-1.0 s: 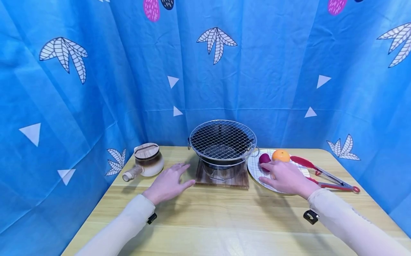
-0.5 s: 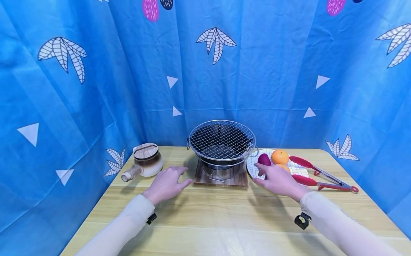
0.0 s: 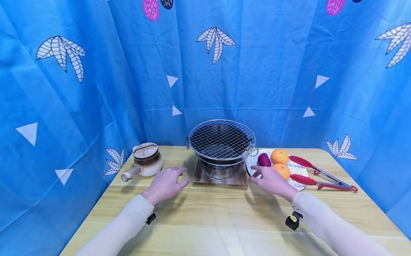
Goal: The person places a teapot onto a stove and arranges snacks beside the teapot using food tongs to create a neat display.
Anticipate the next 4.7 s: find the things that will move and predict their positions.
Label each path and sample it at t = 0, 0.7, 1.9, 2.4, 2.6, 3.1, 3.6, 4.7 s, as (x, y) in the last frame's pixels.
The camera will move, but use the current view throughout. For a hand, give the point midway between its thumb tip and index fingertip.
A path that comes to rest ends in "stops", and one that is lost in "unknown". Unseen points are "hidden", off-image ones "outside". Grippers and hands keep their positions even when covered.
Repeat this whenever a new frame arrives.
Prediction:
left hand: (185, 176) (185, 176) (182, 176) (175, 168) (170, 166) (159, 161) (148, 156) (129, 159)
right hand: (248, 173) (245, 175) (242, 177) stops

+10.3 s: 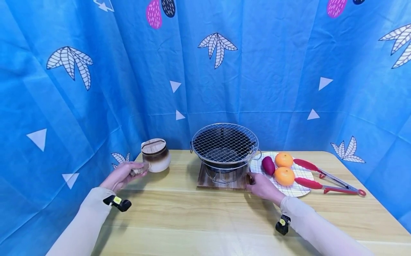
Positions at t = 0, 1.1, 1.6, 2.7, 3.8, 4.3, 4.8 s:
brown and cream ceramic teapot: (155, 156) (165, 136) (171, 127) (190, 118) (207, 118) (213, 120) (215, 121)
left hand: (141, 165) (149, 145) (155, 134) (174, 123) (192, 123) (197, 124) (199, 124)

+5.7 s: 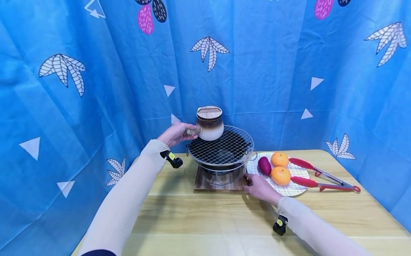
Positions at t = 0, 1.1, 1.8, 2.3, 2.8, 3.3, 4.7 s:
left hand: (194, 128) (184, 127) (178, 141) (179, 155) (185, 169) (187, 174) (194, 184)

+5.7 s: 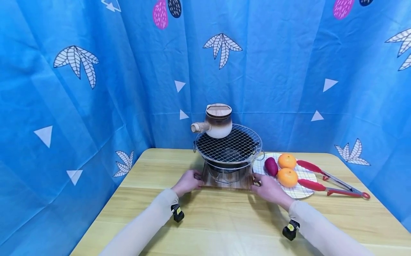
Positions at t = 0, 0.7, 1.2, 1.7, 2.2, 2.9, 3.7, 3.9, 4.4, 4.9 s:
right hand: (249, 181) (260, 177) (275, 176) (290, 177) (302, 180) (319, 181) (332, 184) (334, 185) (334, 186) (336, 188)

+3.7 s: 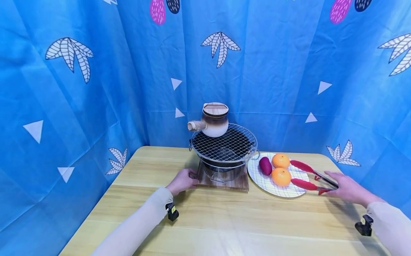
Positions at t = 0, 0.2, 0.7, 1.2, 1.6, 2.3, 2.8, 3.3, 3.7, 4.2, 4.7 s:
red-tipped metal food tongs: (320, 182) (320, 182) (320, 182) (320, 182) (322, 184) (323, 181) (323, 177) (320, 178) (316, 179) (313, 179) (311, 180)
right hand: (323, 184) (326, 184) (325, 186) (327, 188) (329, 189) (331, 188) (334, 184) (332, 184) (329, 184) (324, 185) (324, 186)

